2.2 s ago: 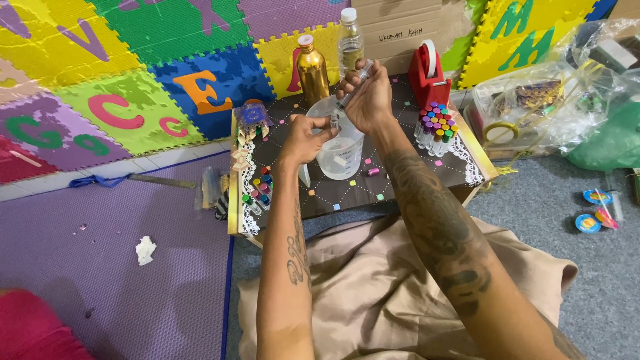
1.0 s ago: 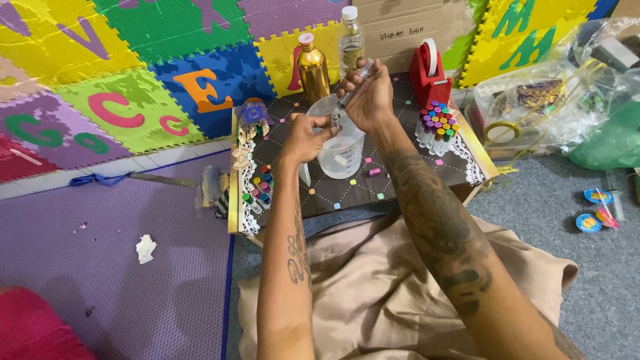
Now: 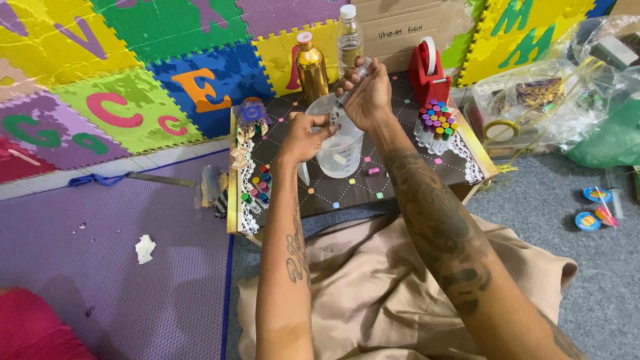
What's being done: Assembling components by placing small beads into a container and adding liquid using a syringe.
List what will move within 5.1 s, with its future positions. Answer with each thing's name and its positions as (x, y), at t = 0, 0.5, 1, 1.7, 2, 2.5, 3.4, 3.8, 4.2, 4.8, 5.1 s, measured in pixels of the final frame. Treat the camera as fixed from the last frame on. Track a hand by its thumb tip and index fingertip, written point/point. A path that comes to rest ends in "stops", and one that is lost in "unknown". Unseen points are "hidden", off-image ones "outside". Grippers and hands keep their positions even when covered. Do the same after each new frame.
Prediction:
clear plastic syringe: (354, 81) (354, 81) (354, 81) (353, 81) (355, 80) (353, 116) (353, 129) (351, 130) (349, 126) (339, 125) (339, 120)
small clear glass vial: (333, 119) (333, 119) (333, 119) (332, 119) (331, 118) (312, 114) (336, 189) (337, 191) stops
left hand: (341, 128)/(340, 118) (341, 127)/(340, 117) (341, 128)/(340, 118) (341, 126)/(340, 118) (339, 126)/(337, 116) (318, 119)/(312, 113) (342, 196)/(335, 186) (342, 199)/(323, 179) (315, 147)/(314, 152) (332, 133)/(330, 127) (334, 127)/(336, 126)
right hand: (371, 60)/(359, 64) (370, 60)/(359, 64) (370, 61)/(358, 64) (369, 61)/(356, 59) (361, 57)/(349, 55) (346, 126)/(349, 111) (343, 134)/(336, 115) (340, 134)/(334, 116) (334, 132)/(332, 118) (332, 130)/(335, 114) (333, 125)/(338, 118)

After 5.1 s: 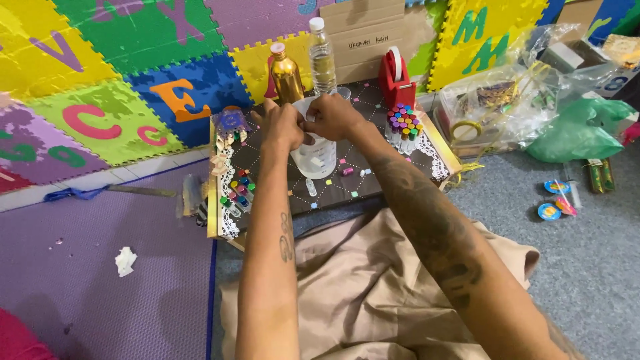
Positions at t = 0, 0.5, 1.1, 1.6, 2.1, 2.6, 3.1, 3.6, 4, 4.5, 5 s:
left hand: (305, 127)/(306, 126) (305, 137)/(309, 133) (298, 135)/(307, 132) (304, 132)/(308, 134) (300, 133)/(306, 134) (299, 133)/(303, 134) (302, 133)/(305, 132) (298, 133)/(304, 134) (313, 142)/(311, 134) (286, 112)/(296, 99) (281, 109)/(288, 96)
right hand: (304, 125)/(308, 119) (308, 126)/(307, 125) (308, 131)/(307, 128) (305, 131)/(309, 128) (303, 131)/(309, 128) (304, 131)/(310, 129) (304, 130)/(311, 128) (303, 130)/(310, 128) (304, 125)/(305, 122) (305, 115)/(300, 109) (305, 120)/(301, 114)

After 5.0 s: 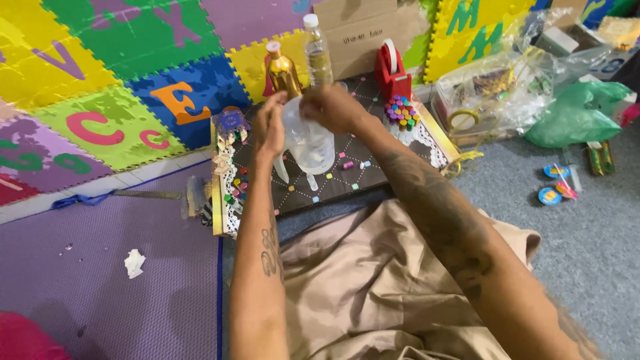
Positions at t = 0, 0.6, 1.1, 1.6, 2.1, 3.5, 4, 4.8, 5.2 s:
clear plastic syringe: (311, 120) (313, 113) (314, 96) (319, 97) (320, 92) stops
small clear glass vial: (312, 182) (312, 182) (312, 182) (279, 153) (280, 124) (300, 121) stops
left hand: (280, 108)/(285, 95) (327, 190)/(304, 181) (321, 189)/(312, 183) (286, 151)/(283, 153) (290, 130)/(280, 126) (300, 131)/(305, 121) (301, 132)/(306, 122) (304, 134)/(309, 122) (306, 134)/(309, 123)
right hand: (303, 119)/(299, 113) (302, 93)/(303, 85) (309, 67)/(308, 80) (333, 70)/(310, 79) (342, 71)/(317, 71) (347, 73)/(327, 76) (348, 73)/(327, 77) (346, 70)/(324, 76) (342, 67)/(320, 76)

